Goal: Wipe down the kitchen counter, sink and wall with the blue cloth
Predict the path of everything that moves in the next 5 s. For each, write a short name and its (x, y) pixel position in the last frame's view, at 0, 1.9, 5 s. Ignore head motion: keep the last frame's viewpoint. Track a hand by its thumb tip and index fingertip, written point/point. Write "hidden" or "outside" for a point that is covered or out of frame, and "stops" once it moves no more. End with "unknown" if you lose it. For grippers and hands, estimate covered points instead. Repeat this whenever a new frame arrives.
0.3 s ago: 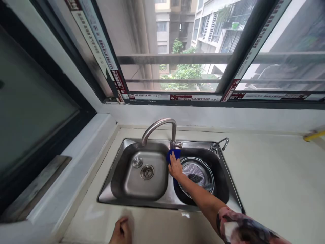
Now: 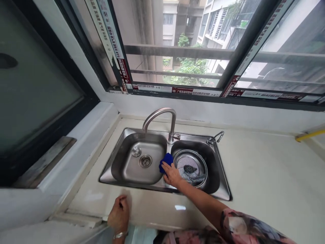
blue cloth: (166, 162) (183, 184) hidden
left hand: (122, 198)/(123, 197) (176, 181)/(168, 177) unknown
right hand: (165, 176)/(161, 165) (198, 174)/(191, 179) unknown

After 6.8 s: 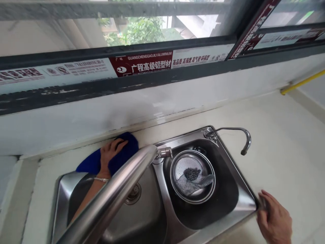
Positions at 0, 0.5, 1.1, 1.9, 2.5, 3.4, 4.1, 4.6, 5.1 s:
blue cloth: (109, 155) (144, 143) (157, 137) (155, 137) (172, 132) (142, 141) (118, 180) (156, 197) (192, 212)
left hand: (123, 150)/(124, 141) (161, 141)/(160, 135) (174, 135)/(174, 131) (168, 137)/(169, 134) (185, 131)/(186, 128) (151, 140)/(153, 137) (103, 188)/(101, 183) unknown
right hand: (261, 208)/(258, 194) (260, 206)/(258, 193) (261, 205)/(258, 193) (260, 207)/(259, 193) (263, 207)/(261, 193) (261, 206)/(260, 193) (256, 201)/(257, 191) (258, 202)/(259, 191) (262, 205)/(261, 192)

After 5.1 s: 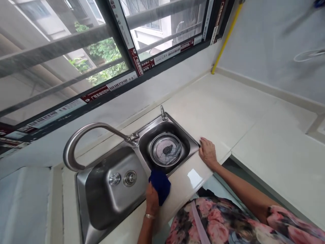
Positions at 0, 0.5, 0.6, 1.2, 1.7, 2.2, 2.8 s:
blue cloth: (157, 166) (182, 168) (189, 161) (192, 139) (171, 121) (167, 120) (183, 135)

